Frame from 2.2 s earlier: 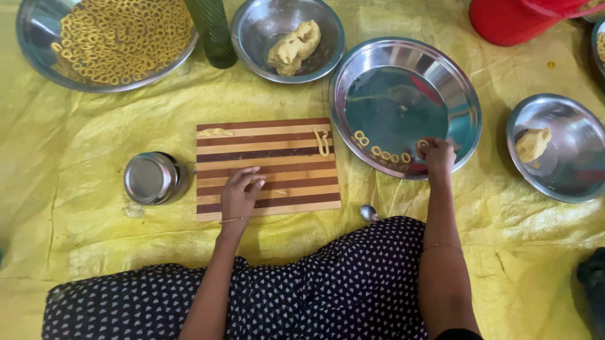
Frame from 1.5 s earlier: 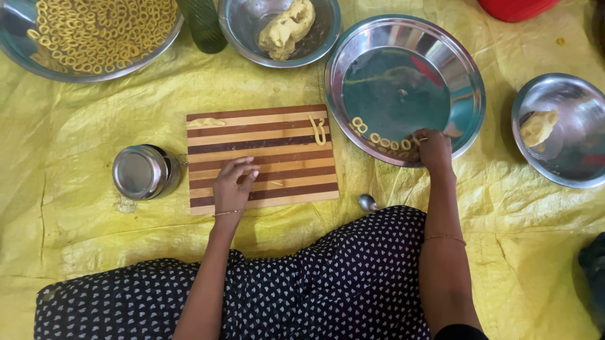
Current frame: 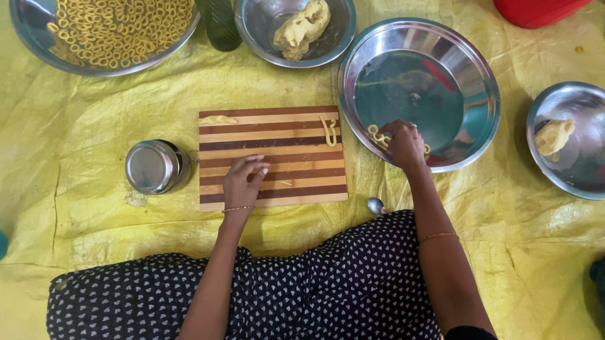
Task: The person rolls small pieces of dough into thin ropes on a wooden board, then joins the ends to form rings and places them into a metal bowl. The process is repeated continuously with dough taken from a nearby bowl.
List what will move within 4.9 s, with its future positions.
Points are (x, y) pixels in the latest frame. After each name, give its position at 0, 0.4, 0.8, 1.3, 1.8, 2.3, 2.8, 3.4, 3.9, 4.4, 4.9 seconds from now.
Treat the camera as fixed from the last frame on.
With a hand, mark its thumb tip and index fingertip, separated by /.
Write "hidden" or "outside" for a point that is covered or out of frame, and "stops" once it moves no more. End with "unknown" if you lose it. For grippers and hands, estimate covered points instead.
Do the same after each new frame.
thin dough rope: (330, 136) (330, 136) (330, 136) (330, 136) (330, 136) (330, 136) (330, 136) (322, 143) (294, 219) (277, 239) (281, 223)
left hand: (266, 170)/(268, 164) (265, 170)/(267, 165) (265, 170)/(267, 166) (265, 170)/(267, 165) (227, 167)/(220, 154) (225, 165)/(220, 154) (221, 165)/(218, 155) (225, 171)/(223, 162) (281, 203)/(300, 207) (277, 200)/(279, 186) (281, 210)/(285, 199)
right hand: (390, 140)/(380, 134) (396, 136)/(382, 126) (394, 134)/(381, 119) (396, 136)/(387, 120) (302, 153)/(294, 145) (221, 129)/(227, 120) (244, 131)/(245, 106) (338, 139)/(335, 134) (318, 205)/(313, 198) (304, 257)/(299, 242) (298, 208)/(295, 202)

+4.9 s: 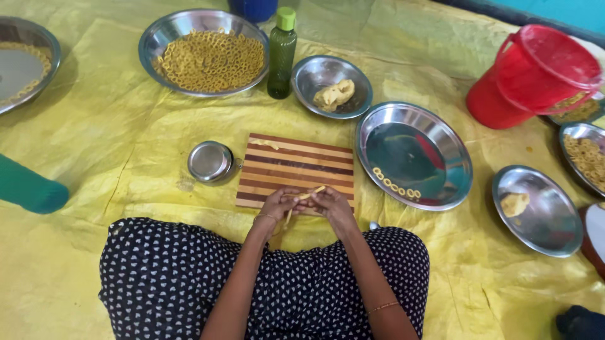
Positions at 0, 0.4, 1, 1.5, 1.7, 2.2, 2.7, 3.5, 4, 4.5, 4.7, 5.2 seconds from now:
thin dough rope: (302, 197) (312, 189) (330, 184) (315, 176) (308, 183) (312, 184) (304, 186) (306, 188) (307, 188) hidden hidden hidden
left hand: (298, 197)/(301, 193) (302, 199)/(305, 198) (257, 161)/(256, 146) (250, 162)/(250, 144) (260, 164)/(255, 146) (258, 155)/(257, 137) (334, 177)/(345, 166) (331, 194)/(342, 182) (312, 191)/(320, 182) (275, 197)/(276, 169) (279, 195)/(276, 172) (273, 196)/(273, 173)
right hand: (314, 193)/(311, 191) (311, 190)/(313, 180) (318, 192)/(325, 186) (312, 188)/(318, 188) (310, 192)/(314, 188) (315, 188)/(317, 181) (296, 192)/(306, 180) (299, 192)/(309, 181) (304, 187)/(315, 176) (287, 187)/(302, 171) (290, 173)/(305, 157) (302, 140)/(316, 126)

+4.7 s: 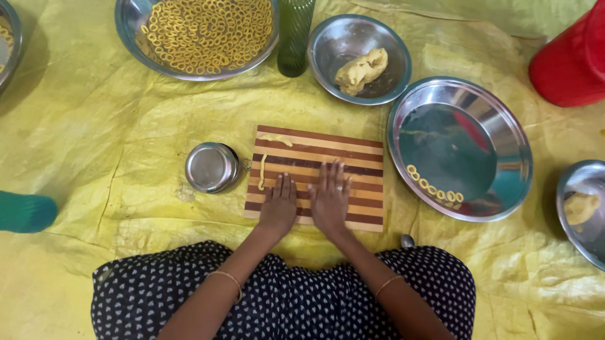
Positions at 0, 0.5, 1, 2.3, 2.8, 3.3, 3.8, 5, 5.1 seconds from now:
thin dough rope: hidden hidden hidden hidden (323, 180) (335, 165) (324, 189) (334, 181) (331, 190)
left hand: (293, 209)/(290, 179) (287, 209)/(287, 180) (296, 222)/(291, 184) (296, 226)/(292, 183) (294, 223)/(291, 180) (292, 210)/(291, 177) (297, 225)/(292, 179) (292, 216)/(288, 180) (293, 222)/(290, 179)
right hand: (308, 184)/(325, 162) (323, 140)/(340, 120) (306, 188)/(324, 168) (308, 178)/(329, 158) (332, 159)/(352, 145) (343, 127)/(361, 112) (329, 178)/(348, 160) (322, 147)/(343, 134) (314, 164)/(334, 147)

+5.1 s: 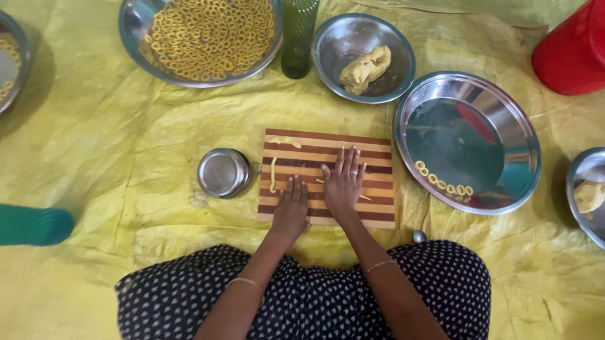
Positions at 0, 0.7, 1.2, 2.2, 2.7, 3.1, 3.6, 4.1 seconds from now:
thin dough rope: (343, 190) (360, 182) (360, 177) (346, 171) (346, 168) (336, 187) (354, 179) (355, 173)
left hand: (306, 223)/(302, 181) (299, 206)/(300, 179) (299, 206)/(300, 177) (304, 218)/(301, 179) (305, 220)/(300, 179) (308, 224)/(304, 180) (304, 209)/(304, 179) (306, 204)/(304, 179)
right hand: (325, 165)/(344, 147) (327, 143)/(344, 127) (329, 133)/(347, 118) (361, 143)/(380, 130) (354, 140)/(373, 122) (339, 180)/(359, 160) (329, 145)/(346, 128) (334, 133)/(350, 117)

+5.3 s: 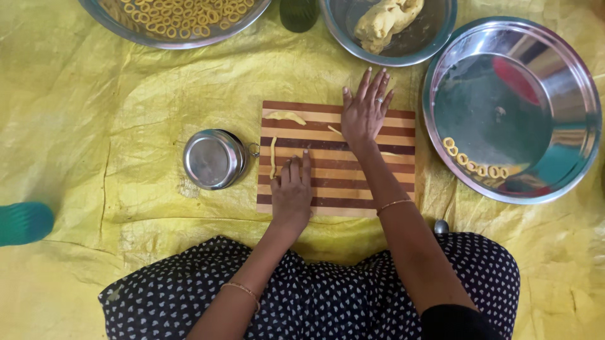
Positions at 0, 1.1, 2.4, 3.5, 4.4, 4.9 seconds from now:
thin dough rope: (364, 144) (355, 180) (342, 213) (347, 200) (354, 183) (323, 199)
small thin wooden stick: hidden (184, 136) (188, 140) (190, 142) (199, 142) hidden
left hand: (305, 212)/(302, 153) (199, 148)/(185, 128) (201, 149)/(189, 132) (202, 150)/(190, 135) (209, 143)/(196, 127) (265, 187)/(259, 165)
right hand: (344, 87)/(370, 68) (303, 148)/(325, 123) (280, 186)/(298, 157) (288, 201)/(303, 168) (295, 154)/(313, 123) (350, 210)/(354, 195)

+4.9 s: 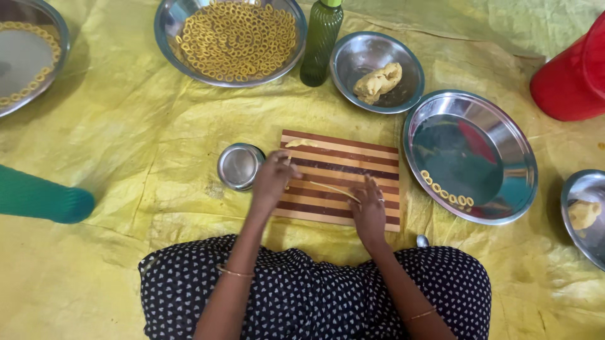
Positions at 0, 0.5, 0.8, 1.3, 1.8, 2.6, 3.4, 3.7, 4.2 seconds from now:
thin dough rope: (331, 187) (322, 189) (330, 194) (335, 189) (335, 189) (320, 189) (327, 189) (327, 191) (313, 182)
left hand: (293, 167)/(288, 155) (300, 187)/(299, 178) (318, 191)/(323, 184) (323, 198)/(324, 198) (327, 203)/(327, 199) (317, 189)/(317, 187) (323, 192)/(324, 187) (323, 195)/(324, 188) (311, 185)/(312, 183)
right hand: (349, 202)/(352, 191) (339, 193)/(340, 187) (338, 197)/(335, 193) (344, 189)/(340, 187) (344, 188)/(340, 186) (330, 196)/(329, 183) (333, 192)/(332, 181) (333, 192)/(334, 181) (332, 191)/(327, 183)

